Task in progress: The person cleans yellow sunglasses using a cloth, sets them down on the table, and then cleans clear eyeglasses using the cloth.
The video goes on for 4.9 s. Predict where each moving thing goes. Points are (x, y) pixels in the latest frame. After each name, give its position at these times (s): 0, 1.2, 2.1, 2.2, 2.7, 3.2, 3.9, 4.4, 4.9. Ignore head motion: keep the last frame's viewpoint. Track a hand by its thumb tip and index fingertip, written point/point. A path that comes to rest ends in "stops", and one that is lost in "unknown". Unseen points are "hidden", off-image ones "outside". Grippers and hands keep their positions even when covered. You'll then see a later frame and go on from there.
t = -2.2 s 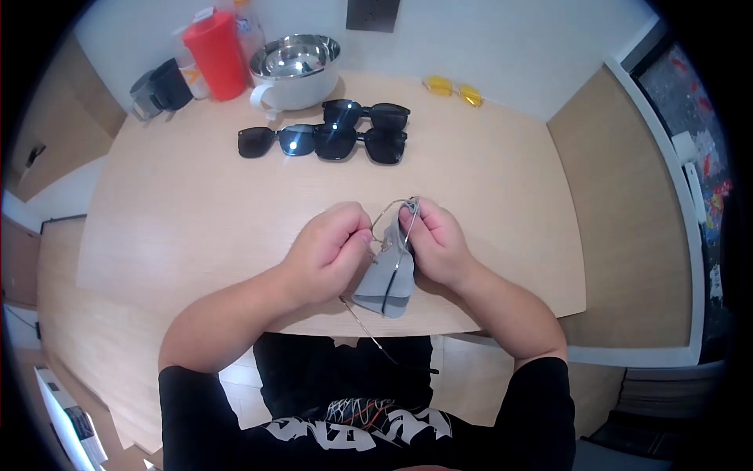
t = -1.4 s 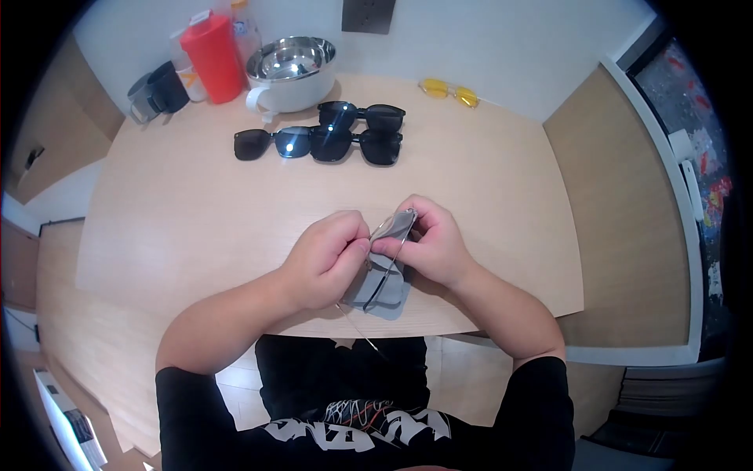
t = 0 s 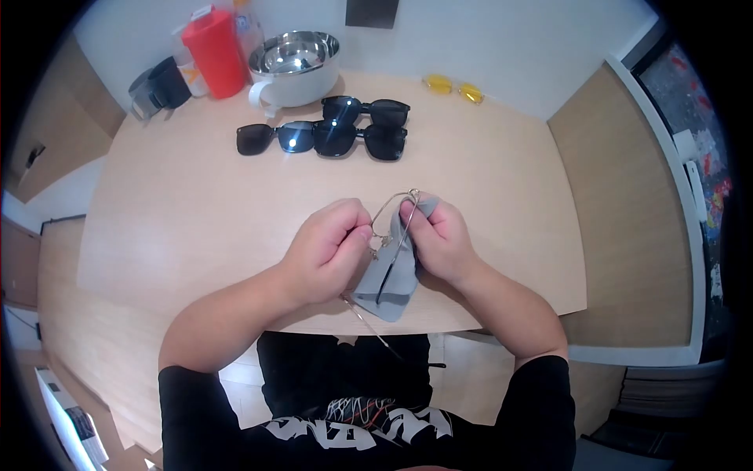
clear wire-frame eyeglasses: (378, 238) (375, 240) (375, 242) (376, 243) (377, 239) (375, 237) (360, 225) stops
gray cleaning cloth: (392, 266) (390, 268) (387, 271) (389, 273) (391, 268) (389, 269) (386, 268) (381, 274) (380, 277)
left hand: (362, 232)/(361, 237) (362, 234)/(359, 239) (365, 237)/(362, 241) (367, 238)/(363, 240) (365, 233)/(362, 237) (363, 233)/(361, 236) (347, 221)/(348, 227) (351, 219)/(354, 227) (345, 217)/(350, 221)
right hand: (394, 218)/(399, 222) (395, 214)/(400, 222) (388, 225)/(395, 232) (390, 224)/(399, 230) (393, 217)/(402, 221) (388, 226)/(397, 229) (389, 228)/(389, 217) (378, 244)/(383, 225) (379, 243)/(399, 218)

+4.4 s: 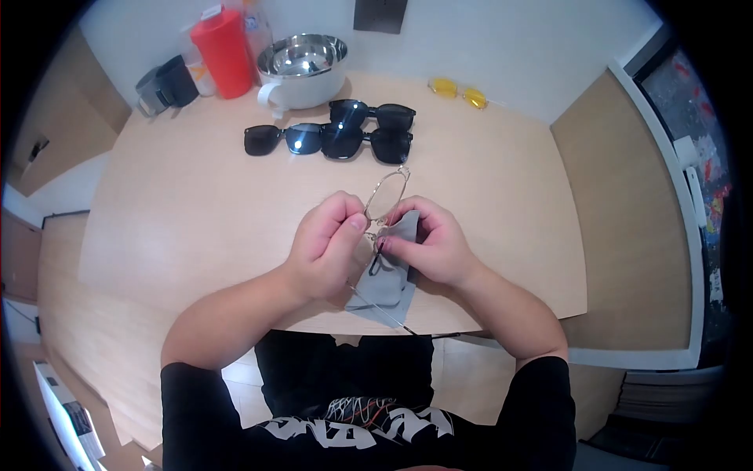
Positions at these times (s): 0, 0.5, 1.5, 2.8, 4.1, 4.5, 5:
gray cleaning cloth: (386, 274) (384, 277) (386, 277) (390, 295) (391, 299) (384, 303) (382, 304)
right hand: (384, 245)/(389, 226) (385, 244)/(404, 219) (388, 239)/(385, 229) (375, 266)/(379, 261) (382, 260)/(389, 228) (375, 260)/(382, 242) (375, 268)/(371, 234)

